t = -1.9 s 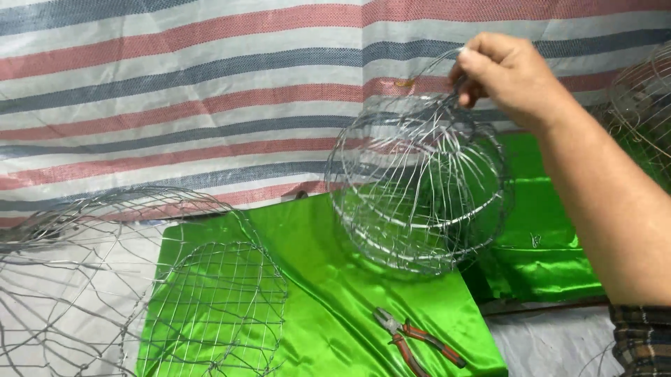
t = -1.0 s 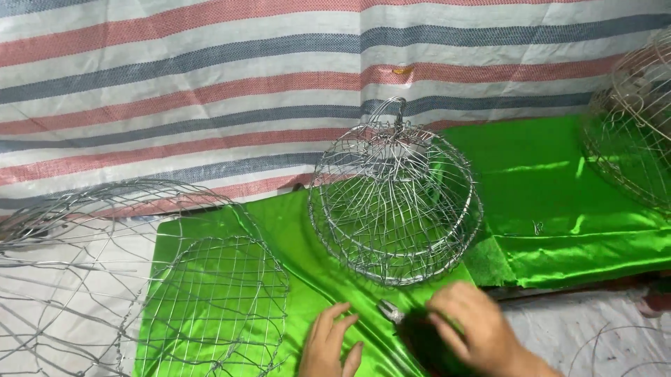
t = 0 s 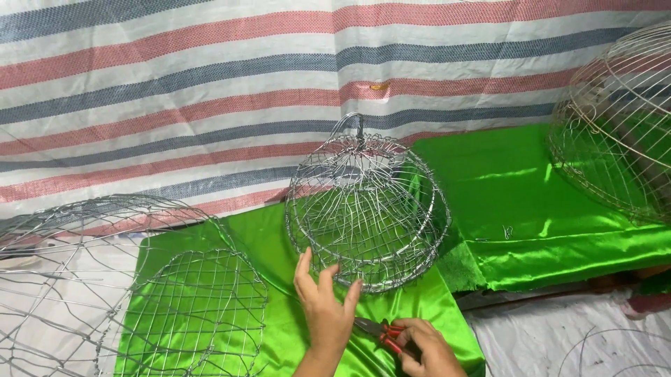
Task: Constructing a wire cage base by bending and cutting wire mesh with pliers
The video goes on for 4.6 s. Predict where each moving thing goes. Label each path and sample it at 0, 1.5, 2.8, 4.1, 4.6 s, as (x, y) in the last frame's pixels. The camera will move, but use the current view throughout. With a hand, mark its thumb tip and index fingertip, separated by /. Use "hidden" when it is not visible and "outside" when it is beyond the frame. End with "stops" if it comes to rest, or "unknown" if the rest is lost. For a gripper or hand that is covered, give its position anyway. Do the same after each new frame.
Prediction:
red and black handled pliers: (390, 336) (434, 326) (426, 328) stops
left hand: (361, 279)/(339, 271) (393, 266)/(336, 213) (377, 255)/(358, 244) (379, 241)/(377, 251) (378, 252)/(376, 249)
right hand: (406, 357)/(399, 349) (433, 332)/(415, 320) (426, 335)/(409, 326) stops

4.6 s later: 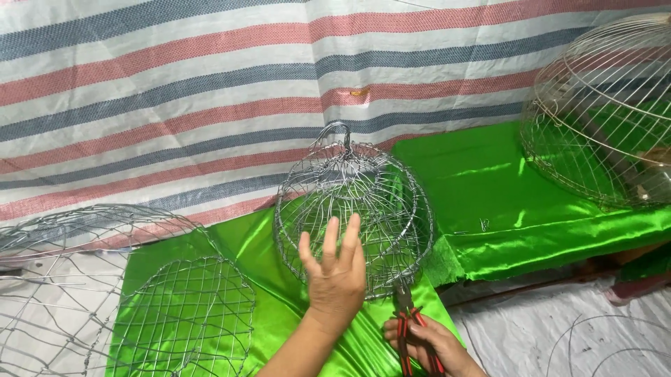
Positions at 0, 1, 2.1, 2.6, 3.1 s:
small round silver wire cage with hook: (353, 218) (345, 216) (337, 231) (372, 229) (464, 206)
red and black handled pliers: (410, 320) (407, 316) (459, 260) (469, 286) (488, 303)
left hand: (357, 247)/(355, 244) (318, 234)/(295, 205) (281, 254)/(249, 225) (312, 241)/(296, 199) (404, 174)/(411, 140)
right hand: (410, 324)/(395, 320) (413, 331)/(391, 323) (451, 279)/(446, 253) (458, 293)/(459, 285) (480, 297)/(479, 296)

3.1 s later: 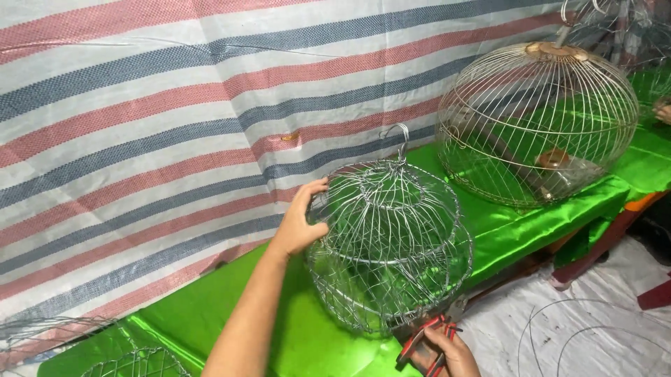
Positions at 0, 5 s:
small round silver wire cage with hook: (388, 243) (413, 200)

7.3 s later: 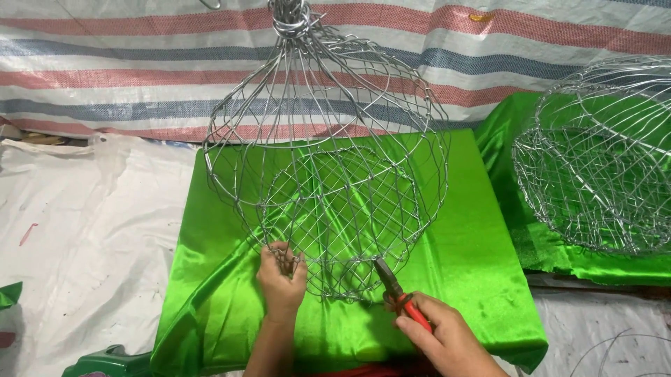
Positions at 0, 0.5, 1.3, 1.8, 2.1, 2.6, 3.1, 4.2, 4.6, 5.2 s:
red and black handled pliers: (403, 299) (397, 305) (438, 291) (446, 304) (441, 315) (437, 321) (437, 335) (436, 359) (432, 357) (444, 357)
left hand: (301, 261)/(291, 251) (299, 261)/(290, 253) (300, 261)/(284, 248) (350, 322)/(354, 309) (362, 318)/(363, 305) (374, 329)/(370, 304) (375, 346)/(376, 339) (390, 350)/(390, 340) (390, 343)/(400, 337) (386, 341)/(396, 342)
right hand: (398, 321)/(406, 327) (397, 322)/(385, 323) (438, 310)/(435, 315) (449, 317)/(433, 304) (447, 330)/(430, 320) (443, 336)/(426, 332) (443, 358)/(423, 345) outside/(423, 366) (438, 376)/(422, 373) outside/(426, 364)

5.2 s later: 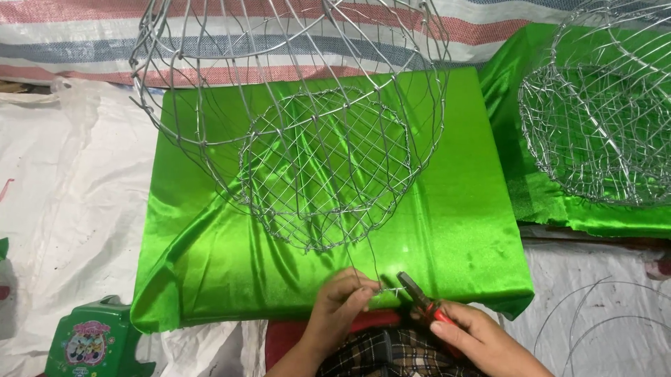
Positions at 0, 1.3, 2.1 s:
left hand: (369, 291)/(380, 292) (339, 260)/(339, 260) (340, 246)/(335, 246)
right hand: (430, 325)/(410, 312) (432, 327)/(413, 330) (427, 326)/(410, 330)

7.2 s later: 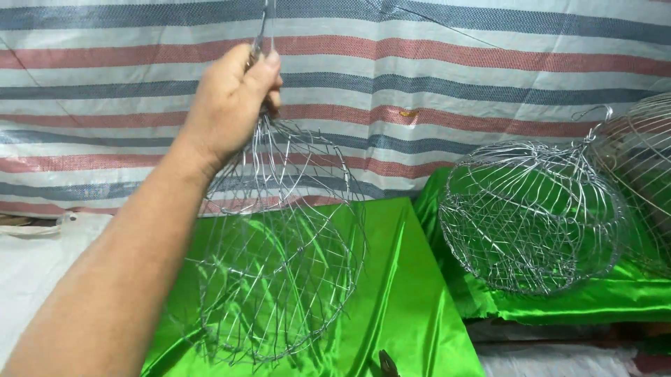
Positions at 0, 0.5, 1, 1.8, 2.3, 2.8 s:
red and black handled pliers: hidden hidden (371, 369) (360, 370) (346, 368) (339, 365)
large wire cage with twisted top: (275, 243) (283, 238) (287, 232) (294, 222) stops
left hand: (276, 57)/(280, 82) (298, 105)/(291, 103) (300, 111)/(292, 98) (290, 120)/(283, 106) (276, 159)/(270, 156) (286, 124)/(275, 126)

